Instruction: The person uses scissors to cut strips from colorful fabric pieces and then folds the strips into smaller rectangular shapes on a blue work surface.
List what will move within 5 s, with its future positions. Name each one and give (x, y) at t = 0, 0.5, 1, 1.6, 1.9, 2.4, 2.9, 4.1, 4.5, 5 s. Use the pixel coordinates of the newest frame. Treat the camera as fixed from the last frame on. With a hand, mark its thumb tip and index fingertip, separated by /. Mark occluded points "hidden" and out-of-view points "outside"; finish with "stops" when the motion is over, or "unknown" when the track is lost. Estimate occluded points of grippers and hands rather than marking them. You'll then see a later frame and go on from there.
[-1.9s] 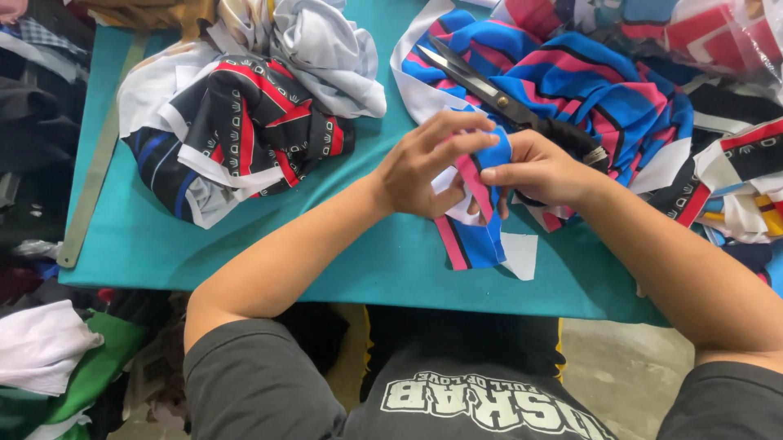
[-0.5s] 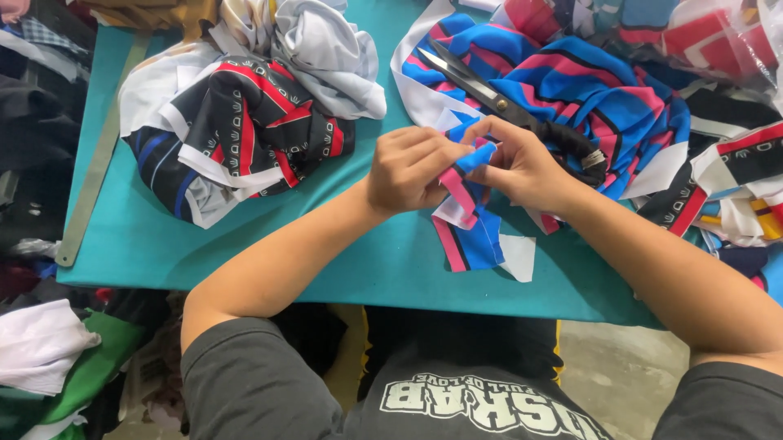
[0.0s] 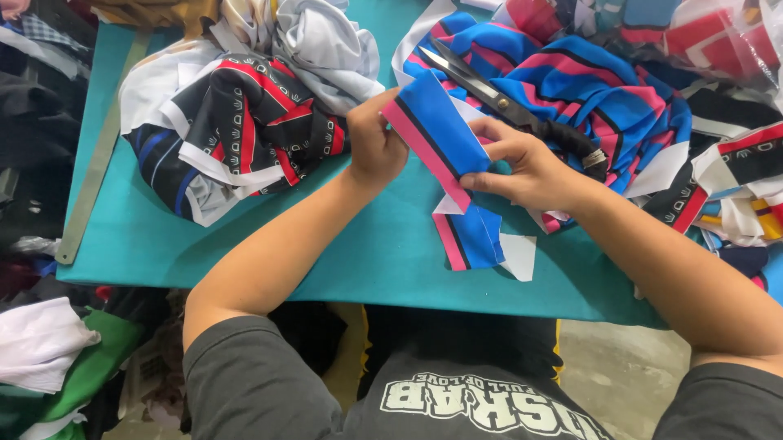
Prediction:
blue and pink striped fabric strip: (455, 171) (475, 153) (480, 186) (473, 167) (473, 161) (464, 162) (475, 167) (478, 161) (470, 162) (470, 176)
left hand: (400, 105)/(413, 125) (390, 100)/(401, 62) (476, 185)/(489, 131) (448, 127)/(445, 140) (445, 113)/(459, 102) (434, 115)/(444, 99) (475, 233)/(475, 181) (450, 158)/(481, 164) (457, 193)/(477, 183) (458, 152)/(469, 150)
right hand: (460, 183)/(446, 167) (501, 146)/(493, 150) (466, 165)/(484, 174) (470, 142)/(472, 148) (481, 131)/(479, 138) (484, 132)/(480, 135) (488, 123)/(487, 125) (490, 117)/(484, 114) (491, 113)/(488, 111) (476, 138)/(474, 121)

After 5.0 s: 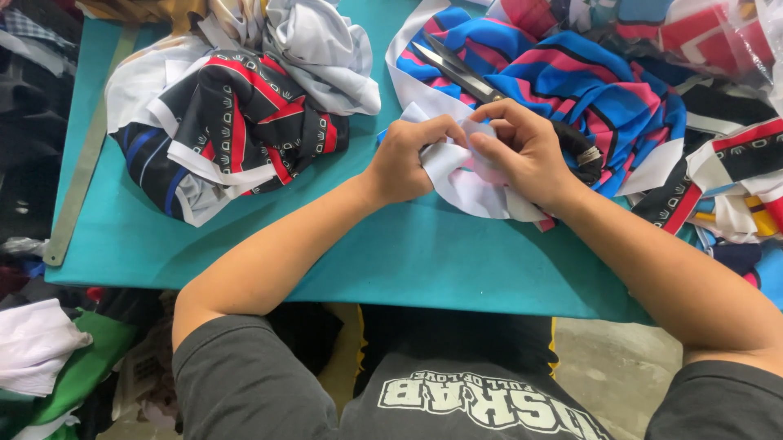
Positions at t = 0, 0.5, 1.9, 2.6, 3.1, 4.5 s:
blue and pink striped fabric strip: (465, 174) (454, 162) (462, 160) (446, 155) (459, 152) (444, 114)
left hand: (453, 149)/(465, 147) (431, 138)/(429, 147) (463, 171)/(455, 155) (430, 131)/(428, 133) (450, 151)/(457, 137) (404, 82)/(416, 77)
right hand: (472, 135)/(469, 118) (440, 207)/(467, 139) (464, 159)/(468, 165) (470, 150)/(473, 124) (471, 149)/(472, 120) (527, 81)/(542, 50)

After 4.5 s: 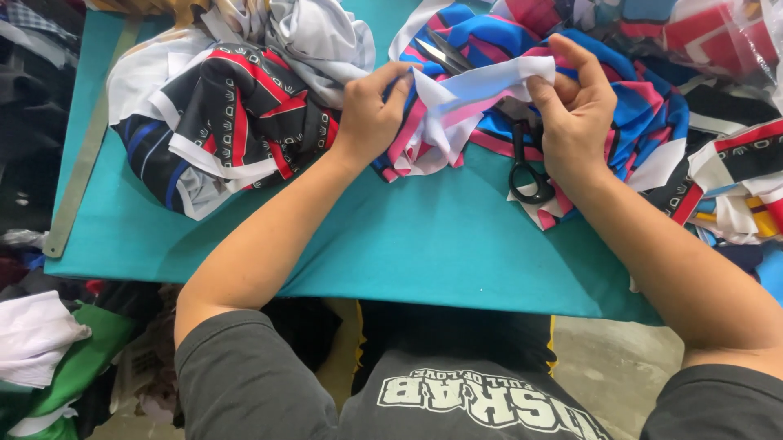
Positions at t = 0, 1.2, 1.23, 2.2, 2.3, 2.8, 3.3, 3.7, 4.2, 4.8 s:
blue and pink striped fabric strip: (447, 110) (459, 146) (458, 146) (458, 143) (459, 143) (454, 146) (456, 146) (469, 145) (474, 162) (510, 143)
left hand: (406, 77)/(418, 73) (471, 154)/(457, 151) (471, 153)/(458, 150) (465, 134)/(459, 131) (465, 133)/(458, 131) (472, 137)/(448, 130) (480, 153)/(466, 125) (461, 143)/(463, 117) (473, 174)/(466, 148) (461, 176)/(475, 164)
right hand: (529, 78)/(546, 46) (478, 124)/(480, 120) (479, 126)/(482, 122) (483, 128)/(478, 123) (482, 128)/(477, 124) (470, 144)/(461, 138) (477, 147)/(475, 151) (523, 129)/(525, 132) (539, 152)/(543, 155) (616, 91)/(615, 90)

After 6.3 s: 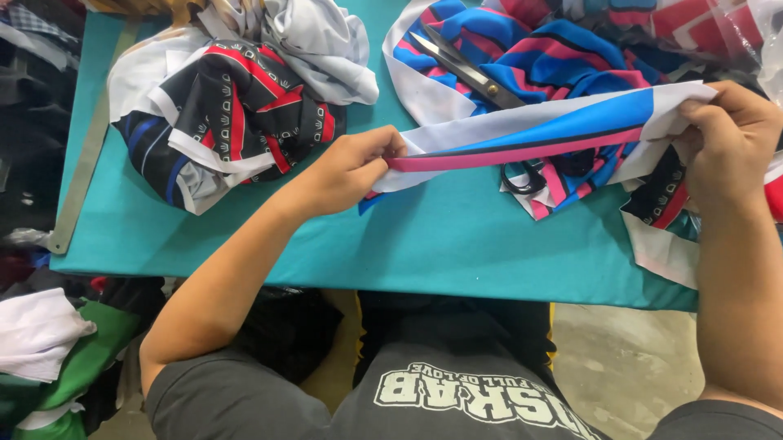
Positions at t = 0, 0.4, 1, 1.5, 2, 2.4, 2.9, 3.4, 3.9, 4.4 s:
blue and pink striped fabric strip: (532, 134) (521, 187) (522, 181) (511, 146) (523, 160) (530, 164) (530, 161) (537, 165) (545, 165) (547, 164)
left hand: (379, 168)/(399, 169) (406, 200)/(401, 194) (356, 194)/(358, 189) (307, 146)/(320, 132) (349, 168)/(347, 159) (348, 184)/(354, 164) (358, 169)/(349, 158) (366, 178)/(364, 144) (430, 200)/(428, 195) (423, 188)/(416, 188)
right hand: (691, 106)/(676, 105) (672, 170)/(671, 160) (678, 153)/(658, 147) (712, 139)/(723, 135) (703, 145)/(712, 140) (709, 147)/(720, 142) (716, 141)/(722, 137) (715, 143)/(725, 136) (716, 150)/(721, 139) (716, 150)/(722, 140)

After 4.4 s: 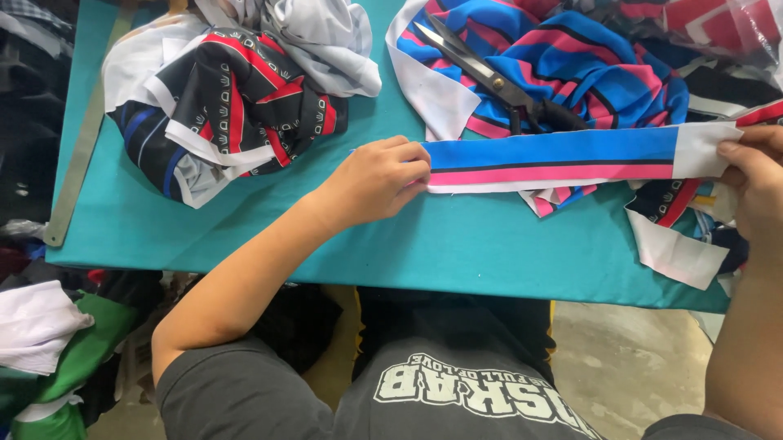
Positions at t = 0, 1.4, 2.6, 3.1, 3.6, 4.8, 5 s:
blue and pink striped fabric strip: (551, 159) (437, 175) (442, 169) (438, 173) stops
left hand: (424, 182)/(417, 182) (396, 161)/(401, 140) (368, 163)/(371, 162) (360, 170)/(368, 164) (358, 165)/(365, 157) (370, 168)/(367, 155) (370, 171)/(367, 156)
right hand: (723, 146)/(729, 137) (456, 140)/(443, 132) (520, 143)/(536, 142) (501, 164)/(506, 141) (497, 154)/(502, 149) (500, 165)/(525, 174) (501, 163)/(513, 158)

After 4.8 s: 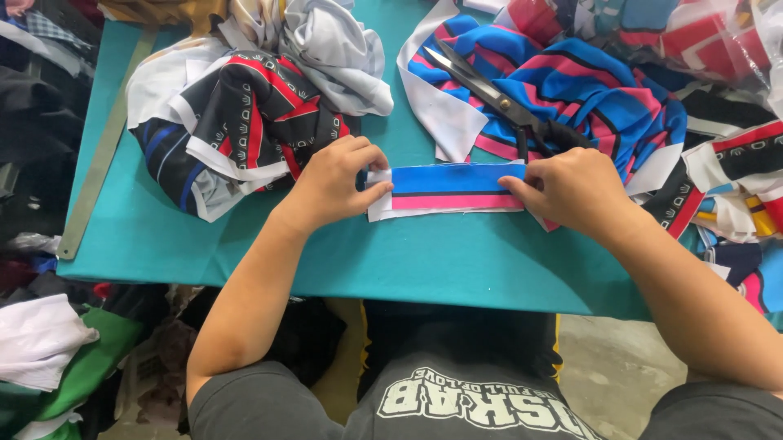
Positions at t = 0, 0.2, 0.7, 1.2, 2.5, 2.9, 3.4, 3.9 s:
blue and pink striped fabric strip: (447, 189) (446, 189) (461, 175) (472, 132) (485, 166) (483, 169) (488, 168) (491, 168)
left hand: (386, 184)/(383, 170) (386, 186)/(383, 172) (391, 188)/(402, 171) (409, 142)/(415, 124) (429, 195)/(424, 179) (431, 186)/(423, 179) (423, 183)/(427, 173) (438, 226)/(437, 202)
right hand: (512, 182)/(536, 191) (512, 180)/(523, 175) (521, 156)/(516, 148) (541, 130)/(540, 123) (546, 122)/(543, 116) (546, 123)/(543, 116) (548, 123)/(550, 112) (549, 123)/(550, 114)

